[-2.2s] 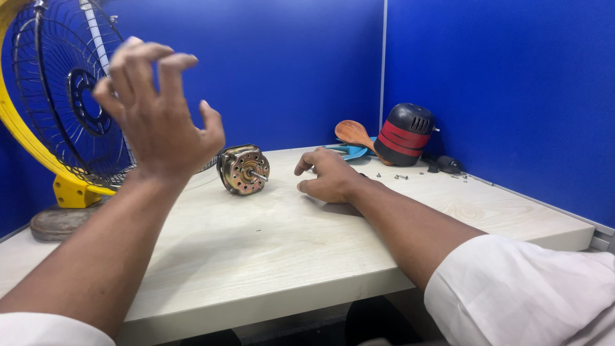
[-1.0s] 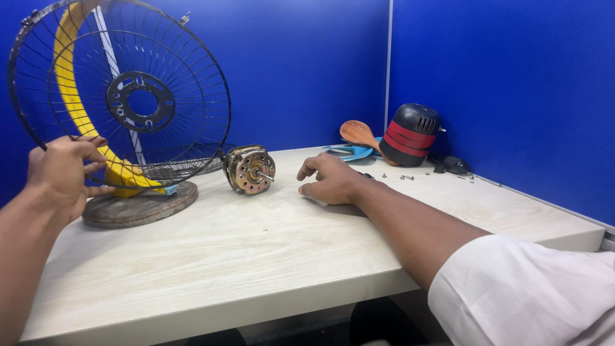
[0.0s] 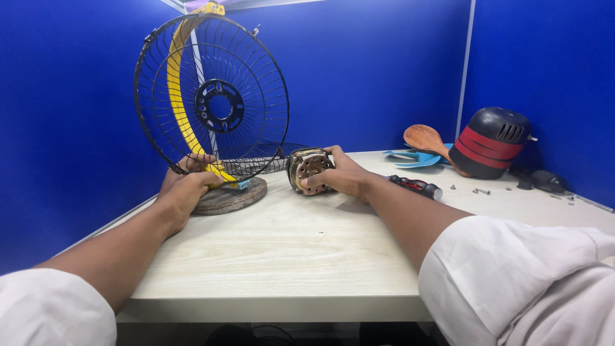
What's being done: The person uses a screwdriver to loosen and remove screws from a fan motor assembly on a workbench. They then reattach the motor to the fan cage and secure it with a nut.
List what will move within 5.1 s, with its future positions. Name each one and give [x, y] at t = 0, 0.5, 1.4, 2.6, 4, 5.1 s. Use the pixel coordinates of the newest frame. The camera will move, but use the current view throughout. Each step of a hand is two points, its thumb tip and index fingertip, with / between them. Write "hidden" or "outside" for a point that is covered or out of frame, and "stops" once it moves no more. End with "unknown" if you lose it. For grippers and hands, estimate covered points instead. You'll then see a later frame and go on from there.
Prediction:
black wire fan cage on yellow stand: [219, 107] [230, 106] [272, 104] [257, 102] [256, 104] [215, 100]
round metal fan motor: [309, 172] [324, 164] [336, 111] [286, 116] [264, 115] [211, 108]
left hand: [221, 178]/[215, 162] [218, 181]/[219, 164] [238, 188]/[254, 163] [206, 211]/[236, 177] [241, 125]/[252, 126] [192, 115]/[203, 121]
right hand: [306, 186]/[324, 154] [330, 162]/[330, 169] [344, 107]/[331, 112] [306, 110]/[296, 116] [300, 116]/[285, 122] [292, 121]/[289, 115]

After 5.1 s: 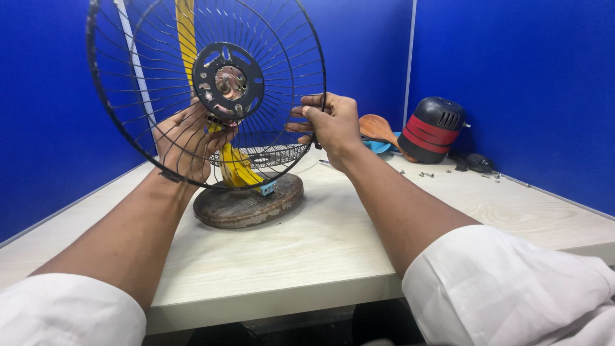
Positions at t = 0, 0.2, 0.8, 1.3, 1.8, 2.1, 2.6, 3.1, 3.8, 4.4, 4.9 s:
left hand: [205, 98]/[216, 105] [202, 102]/[217, 102] [202, 104]/[219, 98] [195, 95]/[216, 92] [196, 108]/[207, 100] [192, 105]/[204, 97] [189, 100]/[209, 94] [196, 107]/[204, 95] [190, 97]/[207, 89] [187, 93]/[211, 89] [183, 93]/[208, 89]
right hand: [306, 108]/[302, 101] [306, 112]/[304, 104] [233, 133]/[239, 79] [229, 136]/[243, 68] [228, 134]/[250, 71] [226, 136]/[250, 67] [224, 138]/[248, 64] [226, 138]/[252, 68] [223, 139]/[245, 76] [225, 138]/[245, 75] [238, 122]/[256, 75]

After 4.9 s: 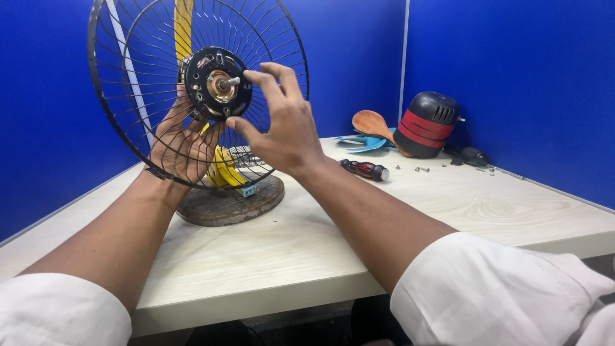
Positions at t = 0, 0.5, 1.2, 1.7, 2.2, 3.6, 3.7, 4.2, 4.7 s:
red and black screwdriver: [357, 168] [357, 168] [380, 178] [401, 180] stops
right hand: [231, 122]/[249, 73] [343, 121]/[345, 113] [380, 181]/[369, 169] [406, 166]/[412, 162] [356, 152]/[357, 152] [332, 173]/[334, 173] stops

